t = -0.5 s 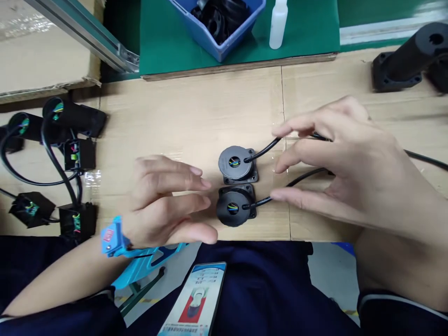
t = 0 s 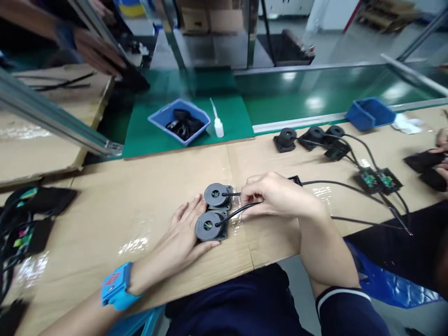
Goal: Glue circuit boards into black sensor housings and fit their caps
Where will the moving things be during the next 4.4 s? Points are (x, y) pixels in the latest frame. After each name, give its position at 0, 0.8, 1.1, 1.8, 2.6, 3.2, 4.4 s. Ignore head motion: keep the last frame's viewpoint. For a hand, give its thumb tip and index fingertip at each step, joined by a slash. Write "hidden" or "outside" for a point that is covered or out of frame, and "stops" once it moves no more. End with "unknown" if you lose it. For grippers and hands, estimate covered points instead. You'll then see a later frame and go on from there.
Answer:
black capped sensor housing with cable: (218, 196) (282, 142) (286, 140) stops
black capped sensor housing with cable: (211, 226) (267, 156) (271, 153) stops
black sensor housing with green circuit board and cable: (43, 200) (43, 200) (43, 200) outside (17, 205) outside (59, 195)
black sensor housing with green circuit board and cable: outside outside outside outside outside outside (3, 230)
left hand: (218, 240)/(210, 197) (224, 212)/(210, 176) outside outside unknown
right hand: (243, 216)/(249, 208) (252, 175)/(257, 168) (217, 213)/(221, 202) outside (62, 267)/(107, 247) outside/(79, 272) outside/(173, 278)

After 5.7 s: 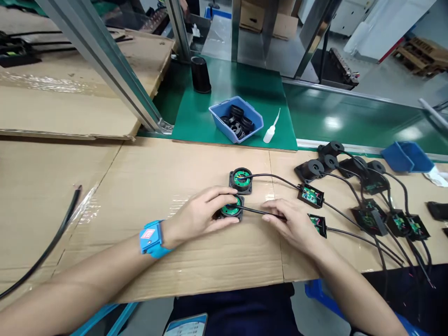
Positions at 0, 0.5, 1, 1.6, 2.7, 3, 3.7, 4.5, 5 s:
black sensor housing with green circuit board and cable: (241, 180) (241, 180) (242, 188) stops
black sensor housing with green circuit board and cable: (231, 207) (239, 217) (238, 220) (238, 220) (238, 220) (238, 220) (235, 222) (233, 238) (232, 237)
white glue bottle with long nozzle: (270, 133) (270, 133) (270, 133) (270, 133) (292, 165) (288, 172) (312, 177) (289, 229) (285, 231)
black slotted ring cap: hidden hidden hidden hidden (197, 170) (189, 164) stops
left hand: (237, 223)/(237, 203) (243, 233)/(240, 216) (242, 195)/(243, 183) (237, 126)/(237, 119) (210, 174)/(194, 179) (206, 163)/(187, 159) (238, 231)/(238, 206) (233, 241)/(241, 215) (231, 240)/(238, 215)
right hand: (264, 217)/(264, 206) (271, 211)/(268, 201) (262, 178)/(260, 175) (273, 143)/(279, 133) (291, 161)/(285, 161) (289, 167)/(284, 166) (318, 171)/(311, 174) (274, 235)/(275, 222) (268, 236)/(271, 224)

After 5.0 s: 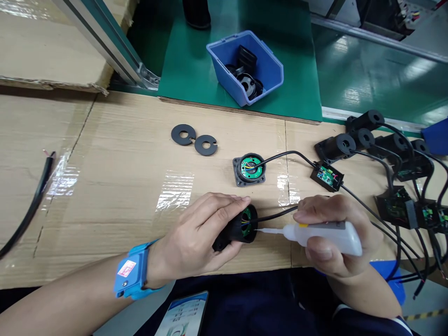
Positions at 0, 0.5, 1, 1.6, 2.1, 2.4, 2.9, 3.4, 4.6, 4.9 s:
black sensor housing with green circuit board and cable: (250, 169) (250, 169) (250, 169) (250, 169) (250, 169) (250, 169) (250, 169) (250, 169) (250, 172) (246, 183)
black sensor housing with green circuit board and cable: (238, 225) (238, 224) (237, 225) (237, 227) (238, 231) (238, 231) (242, 228) (247, 229) stops
white glue bottle with long nozzle: (326, 236) (322, 232) (322, 230) (323, 228) (321, 223) (320, 220) (336, 206) (308, 206) (350, 168) (338, 168)
left hand: (237, 230)/(248, 201) (238, 230)/(247, 198) (240, 234)/(248, 197) (240, 234)/(248, 197) (238, 239)/(248, 202) (239, 240)/(249, 201) (244, 239)/(256, 208) (249, 243)/(259, 208) (257, 183)/(250, 159) (246, 192)/(251, 165)
right hand: (304, 246)/(302, 222) (308, 236)/(300, 216) unknown

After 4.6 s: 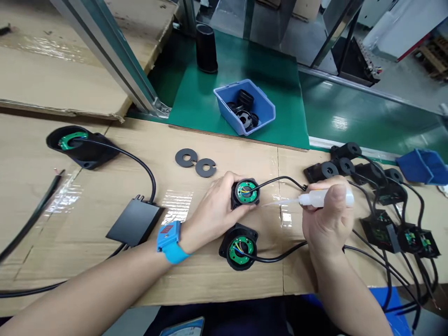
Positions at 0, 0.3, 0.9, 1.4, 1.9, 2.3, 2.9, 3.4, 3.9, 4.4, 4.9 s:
black sensor housing with green circuit board and cable: (245, 193) (241, 204) (241, 207) (242, 208) (248, 209) (249, 210) (249, 203) stops
white glue bottle with long nozzle: (325, 198) (316, 201) (306, 200) (317, 200) (299, 197) (301, 195) (321, 181) (293, 125) (287, 127) stops
black slotted ring cap: (206, 168) (206, 168) (206, 168) (206, 168) (206, 168) (206, 168) (206, 168) (206, 176) (231, 244) (238, 254) (249, 253)
left hand: (251, 204)/(246, 183) (240, 213)/(246, 188) (243, 217)/(249, 187) (250, 219)/(252, 191) (252, 225)/(255, 193) (253, 226)/(257, 193) (246, 209)/(249, 182) (207, 183)/(204, 179) (237, 277)/(226, 243) (231, 272)/(239, 257) (249, 273)/(265, 242)
right hand: (338, 187)/(313, 192) (317, 195)/(301, 194) (299, 195)/(292, 194) (315, 194)/(301, 192) (293, 191)/(285, 192) (296, 189)/(286, 190) (334, 172)/(312, 175) (287, 122)/(293, 119) (287, 238)/(288, 221) (271, 260)/(273, 256) (272, 260)/(273, 254)

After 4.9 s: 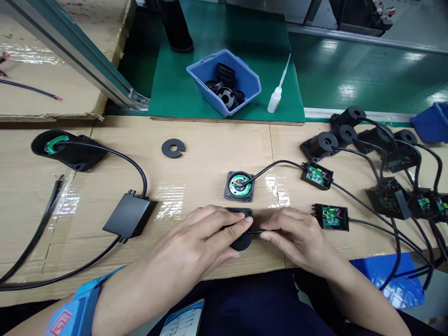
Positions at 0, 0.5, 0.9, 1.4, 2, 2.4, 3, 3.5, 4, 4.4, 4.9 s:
left hand: (238, 253)/(253, 222) (213, 238)/(250, 229) unknown
right hand: (265, 238)/(265, 233) (264, 244)/(264, 233) (247, 257)/(246, 240) (245, 260)/(247, 240) (246, 250)/(247, 242) (250, 244)/(252, 241) (247, 250)/(250, 245) (249, 248)/(249, 240) (267, 170)/(263, 156) (265, 182)/(266, 181) (266, 182)/(268, 182)

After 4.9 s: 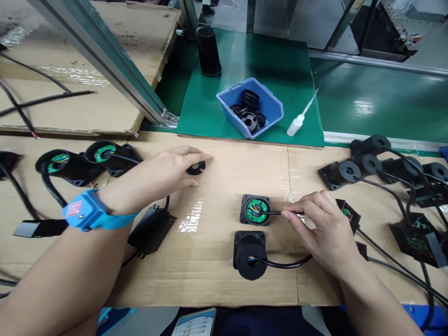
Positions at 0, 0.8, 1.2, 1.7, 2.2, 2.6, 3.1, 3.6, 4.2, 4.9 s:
black slotted ring cap: (195, 166) (260, 213) (259, 212) (256, 209) (255, 210) (257, 209) (257, 210) (257, 210) stops
left hand: (206, 179)/(209, 158) (265, 233)/(271, 202) (259, 227)/(270, 201) (261, 222)/(269, 203) (252, 211)/(268, 202) (253, 213)/(268, 204) (254, 213)/(270, 206) (254, 207)/(258, 176) (239, 197)/(255, 188) (247, 213)/(267, 204)
right hand: (287, 212)/(288, 212) (287, 212)/(288, 212) (284, 220)/(288, 214) (271, 233)/(265, 221) (271, 240)/(265, 221) (278, 255)/(272, 230) (289, 251)/(272, 225) (290, 254)/(272, 229) (289, 253)/(270, 233) (270, 271)/(270, 246)

